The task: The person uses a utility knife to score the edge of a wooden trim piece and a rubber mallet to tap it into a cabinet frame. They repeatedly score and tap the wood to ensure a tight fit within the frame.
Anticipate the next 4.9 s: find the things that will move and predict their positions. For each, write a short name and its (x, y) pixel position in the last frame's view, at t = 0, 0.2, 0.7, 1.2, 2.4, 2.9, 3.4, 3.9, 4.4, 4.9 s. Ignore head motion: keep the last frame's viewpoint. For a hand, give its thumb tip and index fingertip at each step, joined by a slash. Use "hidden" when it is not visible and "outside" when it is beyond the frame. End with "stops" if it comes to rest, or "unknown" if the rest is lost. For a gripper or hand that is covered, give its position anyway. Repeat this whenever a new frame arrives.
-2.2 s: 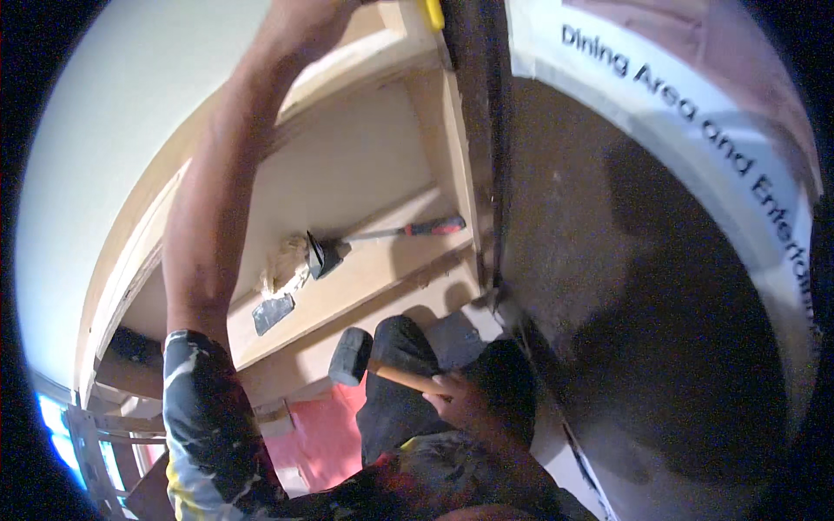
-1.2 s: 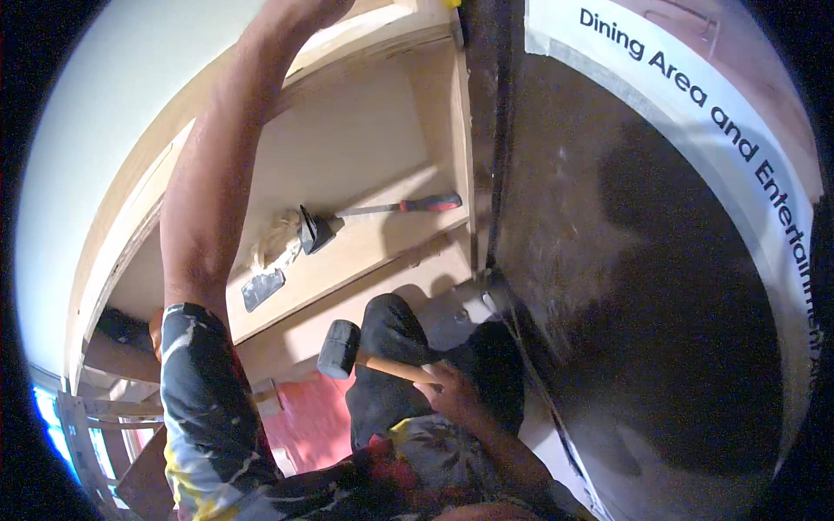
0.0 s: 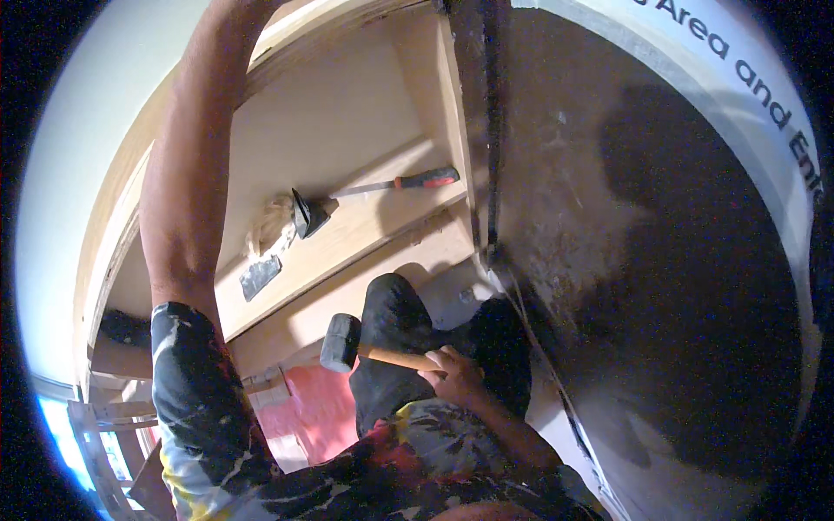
yellow utility knife: hidden hidden hidden hidden (356, 307) (395, 322) (358, 274) (414, 127) (449, 82) (451, 84)
rubber mallet with wooden handle: (380, 354) (381, 356) (378, 361) (378, 359) (431, 350) (449, 345) (443, 348) (459, 341) (472, 346) (483, 346)
right hand: (423, 374)/(429, 357) (423, 375)/(430, 357) (421, 378)/(427, 361) (420, 379)/(425, 361) (465, 382)/(473, 369) (475, 377)/(482, 369) (474, 380)/(483, 370) (479, 373)/(489, 364) (487, 370)/(496, 366) (500, 374)/(509, 369)

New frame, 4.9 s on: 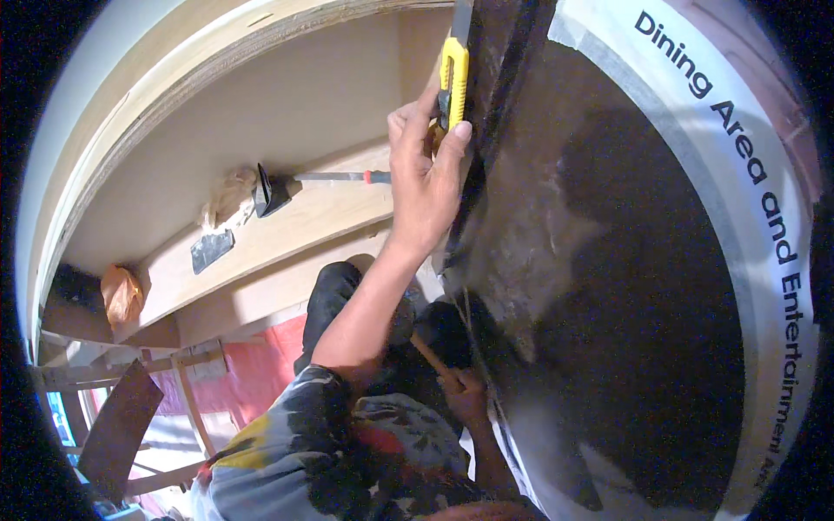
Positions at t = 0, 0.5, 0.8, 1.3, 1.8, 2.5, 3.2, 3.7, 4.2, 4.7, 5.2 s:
yellow utility knife: (452, 91) (464, 89) (464, 88) (467, 85) (466, 83) (469, 81) (473, 82) (472, 86) (472, 105) (470, 103) (473, 98)
rubber mallet with wooden handle: (425, 350) (430, 354) (430, 354) (432, 352) (432, 352) (470, 358) (539, 167) (543, 155) (526, 135) (522, 135) (541, 138)
left hand: (463, 127)/(436, 86) (470, 125)/(447, 89) (472, 124)/(450, 88) (474, 126)/(453, 92) (475, 123)/(452, 88) (478, 125)/(455, 87) (480, 124)/(462, 88) stops
right hand: (439, 380)/(448, 377) (442, 382)/(451, 377) (444, 380)/(454, 375) (445, 382)/(453, 378) (446, 382)/(454, 378) (456, 383)/(462, 373) (459, 242)/(465, 236) (470, 219)/(477, 218) (470, 209)/(478, 210) (467, 211)/(478, 212) (471, 218)/(480, 212)

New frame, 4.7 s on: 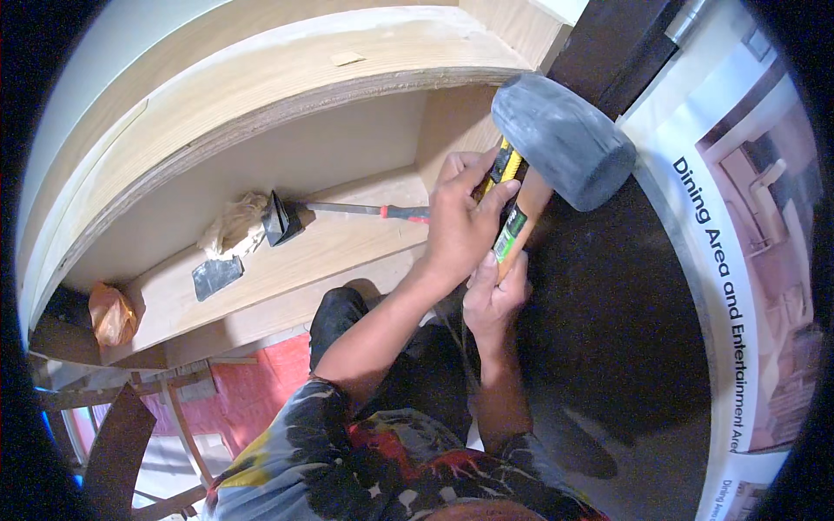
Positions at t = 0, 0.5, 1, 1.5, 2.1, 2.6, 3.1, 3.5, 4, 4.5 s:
yellow utility knife: (504, 164) (507, 160) (517, 150) (506, 146) stops
rubber mallet with wooden handle: (537, 189) (554, 194) (617, 368) (622, 336) (643, 306) (640, 296) (650, 285) (650, 281) (653, 287) (644, 284)
right hand: (487, 253)/(493, 253) (492, 261)/(497, 254) (635, 391)/(608, 361) (673, 459)/(637, 429) (690, 453)/(650, 406) (698, 432)/(653, 388) (703, 435)/(658, 390) (700, 427)/(666, 381) (699, 447)/(662, 394) (693, 441)/(662, 388)

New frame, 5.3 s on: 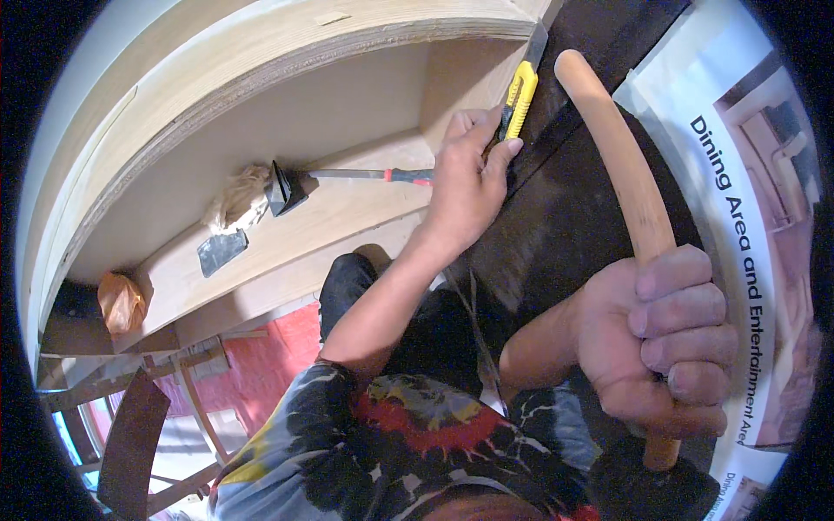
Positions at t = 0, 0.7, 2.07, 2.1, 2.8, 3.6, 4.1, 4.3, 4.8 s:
rubber mallet with wooden handle: (655, 254) (660, 227) (653, 240) (651, 239) (661, 241) (656, 243) (660, 232) (656, 241) (640, 328)
right hand: (700, 447)/(656, 378) (723, 411)/(677, 344) (714, 418)/(669, 362) (713, 419)/(669, 364) (702, 446)/(665, 374) (713, 400)/(670, 348) (729, 372)/(683, 323) (711, 397)/(669, 345) (674, 457)/(640, 425)

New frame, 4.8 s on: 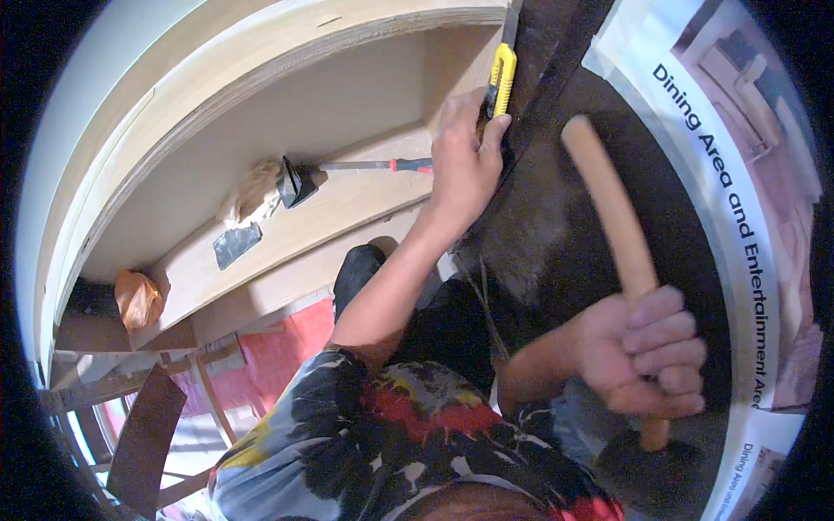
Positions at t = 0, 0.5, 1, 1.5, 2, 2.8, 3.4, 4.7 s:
yellow utility knife: (499, 86) (506, 168) (475, 134) (482, 92) (486, 85) (499, 90) (495, 90) (504, 91)
rubber mallet with wooden handle: (641, 289) (564, 366) (545, 364) (537, 344) (542, 339) (588, 300) (622, 240) (615, 231)
left hand: (503, 121)/(490, 94) (497, 201)/(489, 168) (479, 164)/(465, 132) (484, 121)/(472, 91) (486, 118)/(474, 85) (498, 124)/(489, 91) (494, 124)/(486, 91) (504, 127)/(493, 93)
right hand: (686, 427)/(648, 391) (605, 404)/(572, 398) (553, 384)/(534, 367) (543, 357)/(527, 351) (554, 342)/(534, 349) (620, 409)/(592, 373) (660, 405)/(642, 347) (673, 390)/(633, 323)

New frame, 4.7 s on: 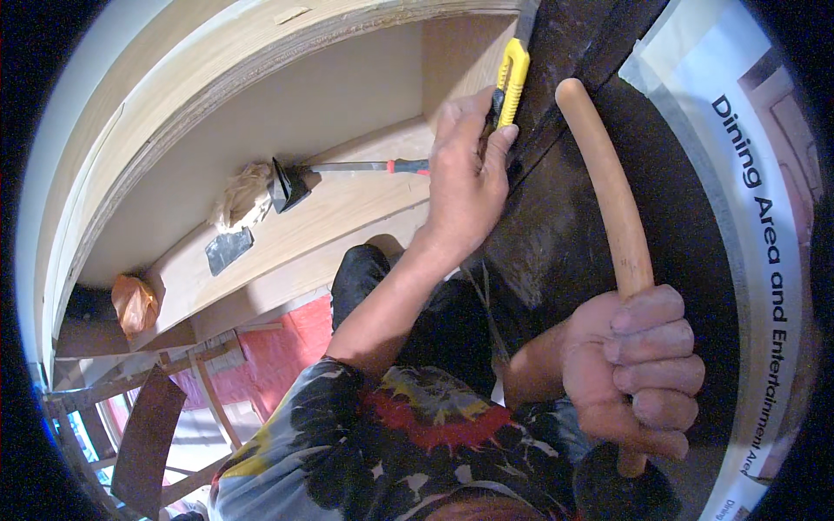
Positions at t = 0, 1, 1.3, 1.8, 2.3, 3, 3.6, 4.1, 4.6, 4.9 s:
yellow utility knife: (509, 89) (518, 87) (521, 88) (513, 86) (531, 94) (519, 86) (519, 83) stops
rubber mallet with wooden handle: (636, 287) (631, 290) (630, 289) (683, 274) (699, 258) (691, 263) (693, 257) (706, 275) (704, 260) (686, 240)
left hand: (508, 132)/(496, 90) (518, 133)/(502, 93) (521, 136)/(507, 96) (516, 134)/(501, 95) (531, 144)/(515, 98) (517, 132)/(504, 90) (521, 125)/(505, 85) (516, 122)/(501, 79) stops
right hand: (665, 469)/(638, 408) (668, 459)/(632, 399) (669, 460)/(637, 398) (701, 498)/(681, 432) (724, 512)/(691, 427) (721, 497)/(692, 432) (710, 505)/(686, 428) (706, 516)/(688, 461) (712, 505)/(697, 439) (741, 456)/(702, 391)

